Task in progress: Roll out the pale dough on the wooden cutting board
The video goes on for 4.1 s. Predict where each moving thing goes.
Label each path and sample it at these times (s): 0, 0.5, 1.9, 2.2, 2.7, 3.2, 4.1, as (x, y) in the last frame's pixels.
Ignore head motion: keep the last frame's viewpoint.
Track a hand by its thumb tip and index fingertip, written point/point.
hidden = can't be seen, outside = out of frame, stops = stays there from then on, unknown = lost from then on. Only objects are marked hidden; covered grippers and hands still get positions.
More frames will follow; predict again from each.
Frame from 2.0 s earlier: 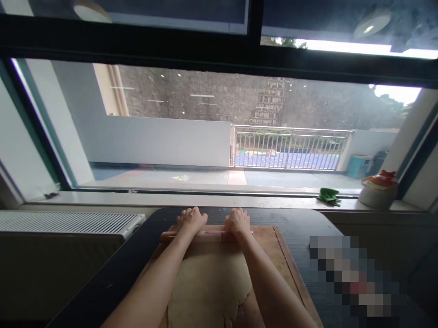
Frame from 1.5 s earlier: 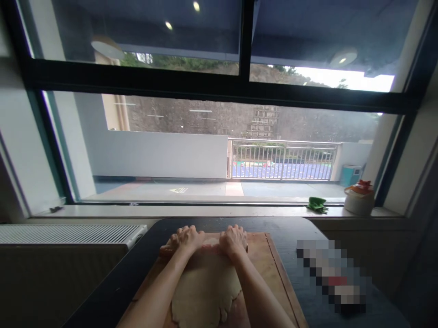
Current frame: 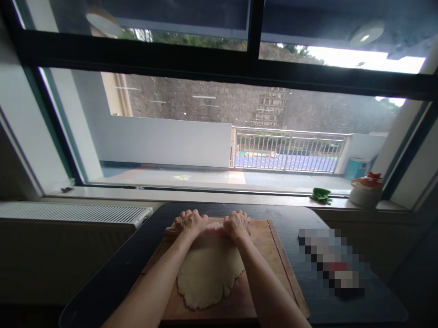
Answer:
wooden rolling pin with red label: (208, 231) (210, 224) (222, 250) (214, 262) (231, 247) (223, 254) (229, 250)
left hand: (203, 215)/(198, 217) (207, 208)/(202, 207) (224, 221)/(222, 220) (210, 234)/(214, 228) (234, 220)/(229, 219) (220, 230)/(221, 229) unknown
right hand: (230, 216)/(232, 218) (231, 209)/(233, 210) (241, 276)/(236, 252) (234, 286)/(229, 268) (252, 268)/(250, 254) (248, 278)/(245, 262) (253, 276)/(246, 260)

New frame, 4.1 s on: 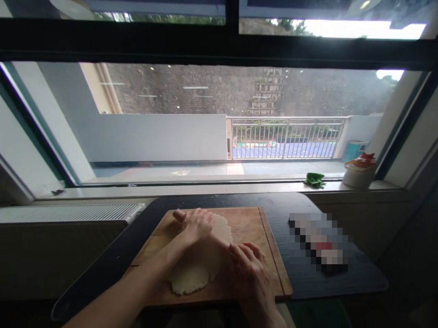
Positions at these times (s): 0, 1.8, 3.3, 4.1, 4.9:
wooden rolling pin with red label: (213, 240) (217, 223) (207, 248) (197, 256) (190, 259)
right hand: (237, 262)/(230, 247) (244, 238)/(237, 230) (232, 263)/(228, 263) (233, 280)/(219, 263) (219, 282)/(208, 269)

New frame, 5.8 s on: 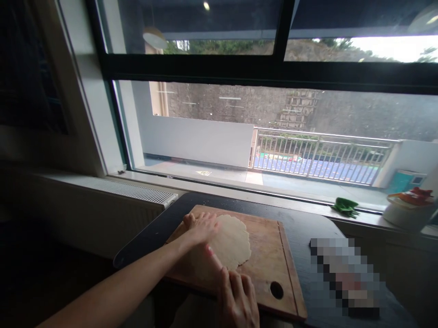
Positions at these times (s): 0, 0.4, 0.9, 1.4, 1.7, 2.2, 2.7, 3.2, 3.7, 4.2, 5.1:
wooden rolling pin with red label: (211, 255) (198, 261) (208, 257) (184, 252) (174, 252) (175, 255) (177, 250) (176, 255) (232, 218) (238, 216) (239, 218)
right hand: (230, 287)/(223, 267) (213, 293)/(209, 273) (218, 290)/(215, 269) (215, 241)/(213, 243) (197, 216)/(197, 216) (196, 222)/(195, 218) (193, 216)/(192, 214) (200, 234)/(197, 227) (249, 226)/(248, 223) (253, 227)/(252, 224) (253, 233)/(251, 231)

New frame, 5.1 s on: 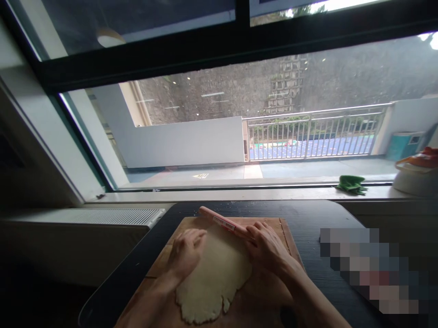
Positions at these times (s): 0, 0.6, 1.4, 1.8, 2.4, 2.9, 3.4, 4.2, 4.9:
wooden rolling pin with red label: (233, 228) (218, 243) (217, 238) (213, 250) (218, 242) (217, 242) (219, 240) (217, 236) (219, 240)
left hand: (206, 235)/(209, 231) (212, 215)/(210, 218) (211, 215)/(210, 217) (205, 229)/(206, 231) (206, 222)/(205, 225) (206, 221)/(205, 225) (211, 221)/(208, 221) (205, 217)/(203, 216) (206, 220)/(203, 221)
right hand: (251, 243)/(249, 240) (244, 237)/(248, 248) (247, 232)/(249, 244) (229, 230)/(229, 235) (229, 221)/(231, 222) (228, 220)/(230, 221) (230, 217)/(232, 219) (229, 211)/(232, 211) (231, 218)/(232, 221)

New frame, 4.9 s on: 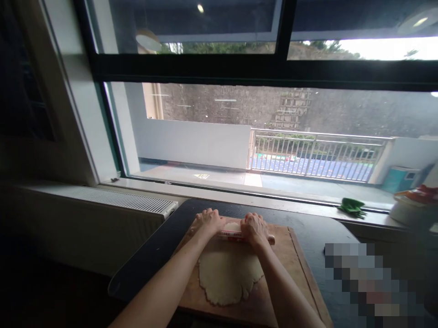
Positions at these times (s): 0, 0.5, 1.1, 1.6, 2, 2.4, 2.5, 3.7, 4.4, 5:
wooden rolling pin with red label: (233, 236) (230, 229) (230, 236) (231, 230) (230, 235) (230, 229) stops
left hand: (222, 217)/(218, 217) (223, 211)/(221, 211) (220, 215)/(218, 219) (222, 208)/(220, 211) (224, 217)/(217, 216) (222, 208)/(219, 208) (223, 207)/(220, 207) (223, 205)/(220, 206) (221, 211)/(218, 213) (222, 210)/(219, 212)
right hand: (246, 218)/(246, 221) (247, 211)/(248, 213) (247, 220)/(247, 222) (248, 215)/(248, 215) (247, 221)/(248, 224) (248, 212)/(249, 213) (248, 212)/(249, 212) (249, 212)/(250, 212) (248, 217)/(249, 219) (249, 215)/(250, 215)

